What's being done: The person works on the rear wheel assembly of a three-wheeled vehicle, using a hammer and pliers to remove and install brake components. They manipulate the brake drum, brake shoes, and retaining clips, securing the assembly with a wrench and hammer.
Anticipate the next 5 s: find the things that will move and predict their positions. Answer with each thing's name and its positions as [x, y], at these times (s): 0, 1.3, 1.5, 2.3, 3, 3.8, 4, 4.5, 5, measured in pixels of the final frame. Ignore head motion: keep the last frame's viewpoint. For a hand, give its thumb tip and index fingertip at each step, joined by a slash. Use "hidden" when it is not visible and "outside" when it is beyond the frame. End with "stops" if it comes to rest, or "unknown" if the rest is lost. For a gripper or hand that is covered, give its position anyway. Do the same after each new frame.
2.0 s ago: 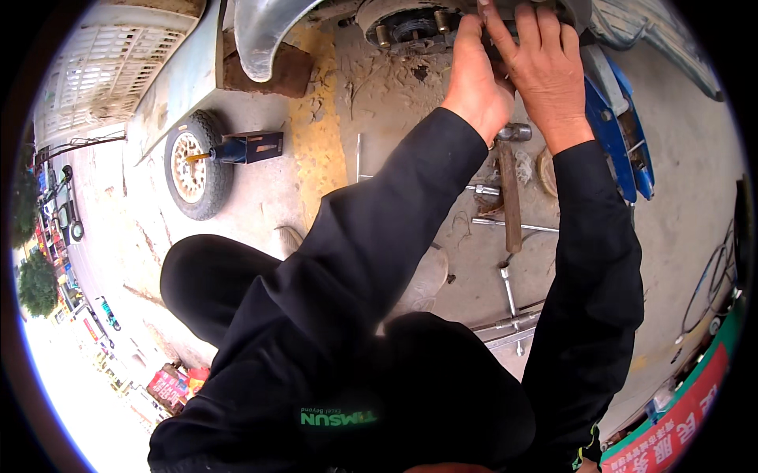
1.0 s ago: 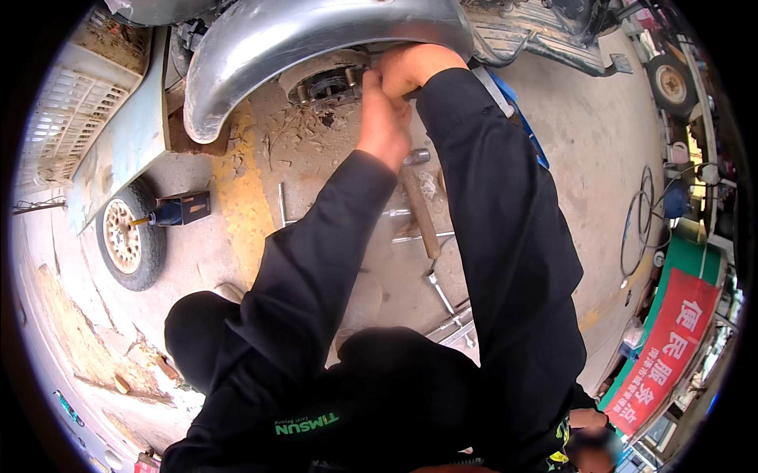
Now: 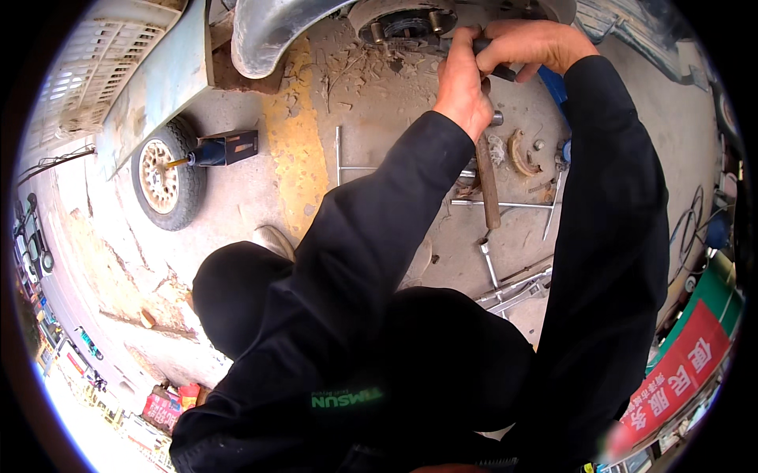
dark-handled pliers: [490, 59] [488, 58] [490, 55] [482, 60] [484, 163] [427, 207] [440, 211] stops
small metal shaft key: hidden hidden hidden hidden hidden [434, 137] [463, 172] [443, 186] [440, 182]
left hand: [470, 33]/[481, 39] [474, 37]/[492, 42] [473, 33]/[485, 43] [473, 43]/[484, 55] [437, 115]/[432, 107] [428, 142]/[423, 128] [454, 185]/[454, 162] [425, 198]/[429, 175] [421, 194]/[421, 151]
right hand: [484, 72]/[485, 58] [503, 81]/[492, 59] [501, 82]/[492, 67] [493, 90]/[499, 97] [489, 203]/[504, 180] [443, 241]/[445, 206] [444, 215]/[451, 181] [479, 175]/[453, 175] [440, 194]/[446, 166]

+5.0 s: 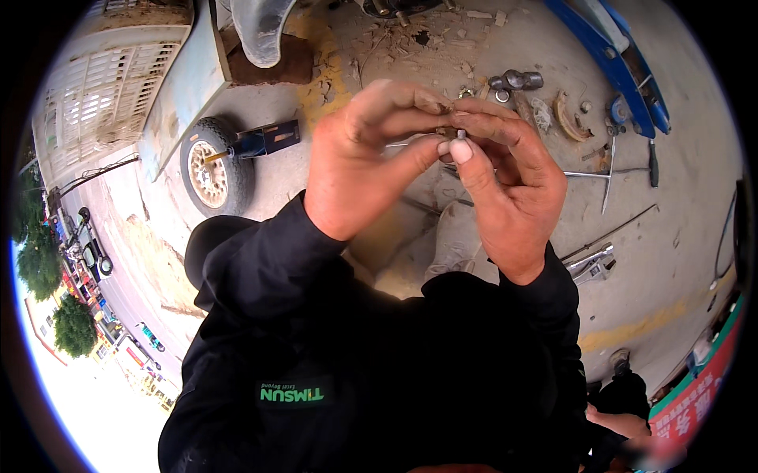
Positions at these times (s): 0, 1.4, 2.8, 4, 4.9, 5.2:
small metal shaft key: [457, 135] [453, 117] [470, 122] [413, 9] [414, 7] hidden
left hand: [441, 151]/[432, 104] [435, 135]/[415, 75] [447, 136]/[449, 111] [416, 21]/[409, 21] [412, 16]/[413, 16] [391, 31]/[398, 34]
right hand: [456, 146]/[460, 115] [484, 120]/[455, 108] [489, 137]/[488, 114] [427, 22]/[421, 9] [420, 16]/[421, 4] [415, 10]/[418, 1]

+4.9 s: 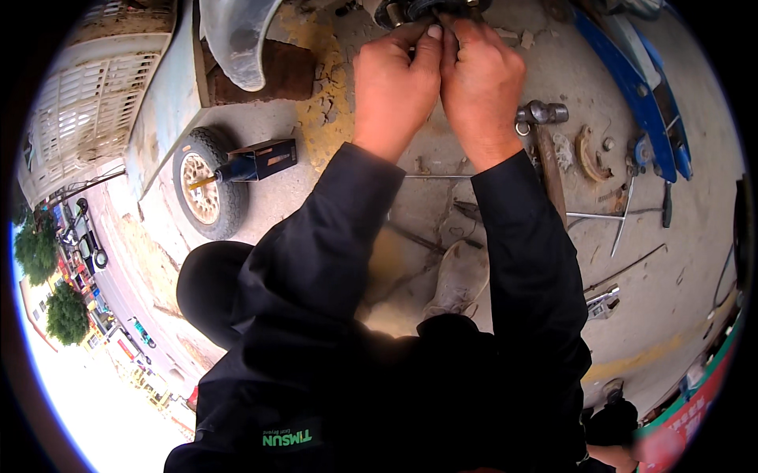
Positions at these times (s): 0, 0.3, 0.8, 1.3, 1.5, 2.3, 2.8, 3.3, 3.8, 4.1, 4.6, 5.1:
ball-peen hammer with wooden handle: [548, 156] [548, 156] [548, 156] [548, 156] [548, 156] [567, 272] [398, 118] [387, 90] [381, 94] [415, 115] [499, 388] [511, 379]
long steel chisel: [420, 240] [420, 240] [420, 240] [420, 240] [420, 240] [420, 240] [420, 240] [420, 240] [420, 240] [420, 240] [453, 260] [457, 266]
left hand: [435, 33]/[435, 32] [407, 49]/[415, 52] [398, 4]/[419, 33] outside/[433, 30] outside/[412, 23] [385, 150]/[381, 134] [407, 110]/[420, 89] [363, 145]/[382, 115] [367, 141]/[388, 109] [380, 124]/[403, 93] [428, 263]/[444, 253] [456, 273]/[453, 252]
right hand: [444, 33]/[446, 18] [438, 26]/[443, 14] [403, 214]/[411, 196] [354, 304]/[366, 275] [488, 240]/[521, 225] [546, 221]/[541, 238] [444, 95]/[409, 96] [436, 76]/[397, 73] [421, 73]/[387, 77] [441, 79]/[418, 96] [492, 378]/[494, 386] [514, 360]/[509, 366]

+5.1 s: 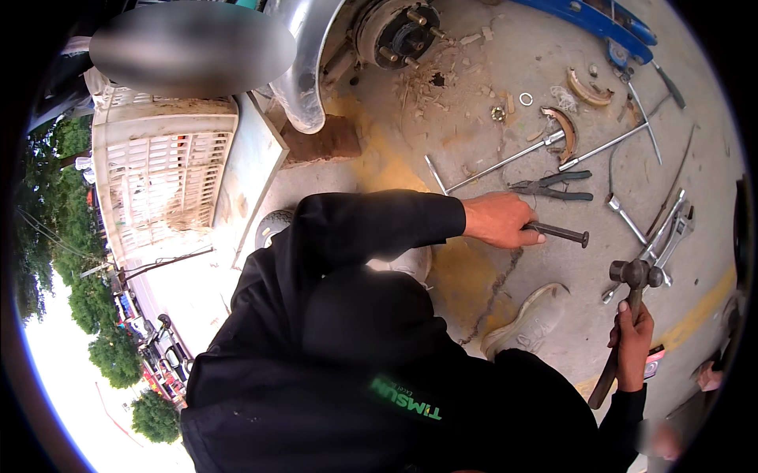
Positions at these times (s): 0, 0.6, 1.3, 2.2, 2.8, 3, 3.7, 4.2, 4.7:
ball-peen hammer with wooden handle: [628, 319] [559, 221] [536, 236] [547, 259] [570, 264] [562, 263] [572, 266] [519, 210] [519, 210]
long steel chisel: [527, 226] [514, 126] [501, 124] [506, 112] [511, 118] [496, 122] [472, 227] [448, 219] [448, 219]
silver flat washer: [526, 98] [526, 98] [526, 98] [526, 98] [526, 98] [526, 98] [526, 98] [515, 98] [468, 57]
left hand: [533, 240]/[523, 226] [552, 170]/[536, 154] [531, 157]/[520, 147] [540, 132]/[519, 124] [540, 123]/[516, 122] [529, 125]/[506, 124] [485, 256]/[489, 244] [474, 242]/[490, 227] [474, 244]/[492, 229]
right hand: [623, 301]/[622, 313] [582, 194]/[570, 201] [563, 214]/[548, 217] [581, 245]/[559, 251] [590, 250]/[565, 261] [579, 253]/[557, 263] [564, 239]/[578, 244] [527, 107]/[519, 87] [466, 60]/[473, 52]

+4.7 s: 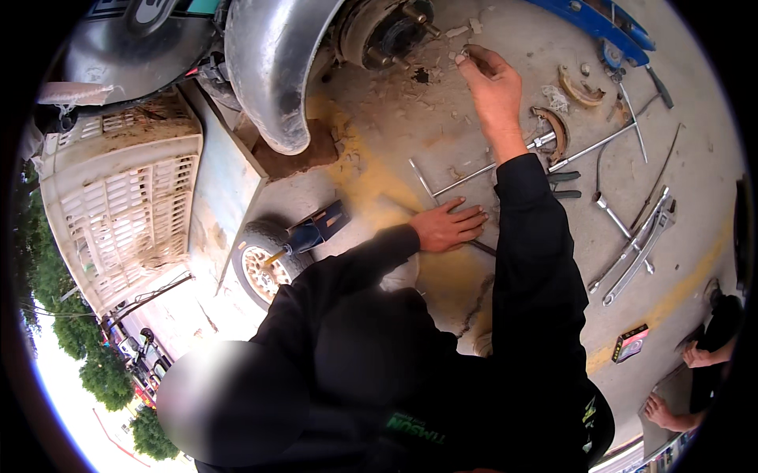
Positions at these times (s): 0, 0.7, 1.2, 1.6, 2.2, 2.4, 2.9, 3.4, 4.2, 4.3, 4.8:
silver flat washer: [462, 56] [407, 44] hidden hidden hidden hidden hidden hidden hidden hidden hidden
castle nut: [486, 114] [486, 114] [484, 101] [441, 60] [414, 49] [417, 42] [416, 44] [407, 43] [406, 44] [406, 43] [397, 42]
left hand: [462, 245]/[481, 229] [456, 234]/[465, 227] [462, 243]/[479, 229] [463, 244]/[481, 229] [462, 244]/[479, 232] [460, 244]/[477, 231] [461, 245]/[480, 230] [462, 244]/[477, 230] [460, 244]/[478, 230] [461, 245]/[480, 230] [459, 244]/[472, 231]
right hand: [461, 59]/[467, 50] [398, 50]/[419, 36] [490, 117]/[485, 103] [437, 63]/[443, 49] [408, 56]/[428, 49] [412, 43]/[430, 57] [409, 48]/[438, 50] [407, 45]/[434, 57] [398, 57]/[430, 44] [399, 57]/[428, 49] [391, 60]/[422, 46]

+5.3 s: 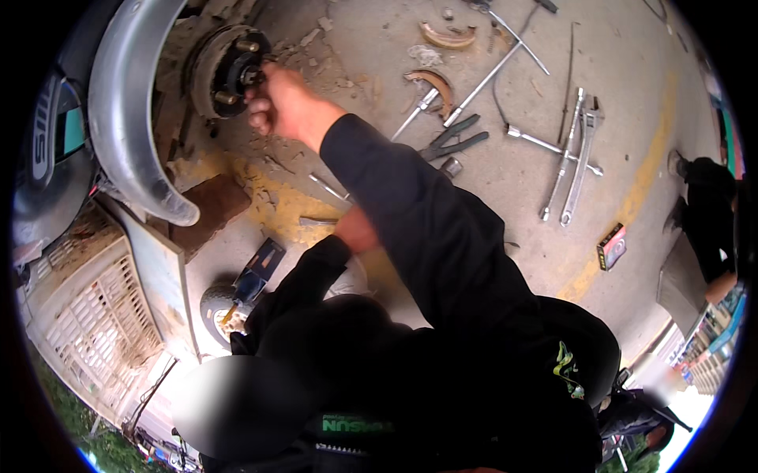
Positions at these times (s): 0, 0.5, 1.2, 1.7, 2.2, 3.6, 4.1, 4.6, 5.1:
large silver adjustable wrench: [583, 163] [583, 163] [583, 163] [583, 163] [583, 163] [404, 150] [327, 145] [322, 142] [328, 150]
left hand: [393, 230]/[401, 210] [393, 230]/[403, 210] [391, 231]/[400, 213] [393, 229]/[401, 211] [392, 230]/[400, 210] [310, 112]/[346, 101] [264, 97]/[287, 90] [256, 104]/[275, 97] [223, 72]/[229, 76]
right hand: [263, 63]/[248, 100] [256, 94]/[271, 74] [268, 64]/[262, 106] [243, 99]/[283, 90] [261, 107]/[285, 116] [387, 138]/[389, 134] [286, 109]/[298, 121] [273, 100]/[287, 115] [270, 97]/[285, 116]

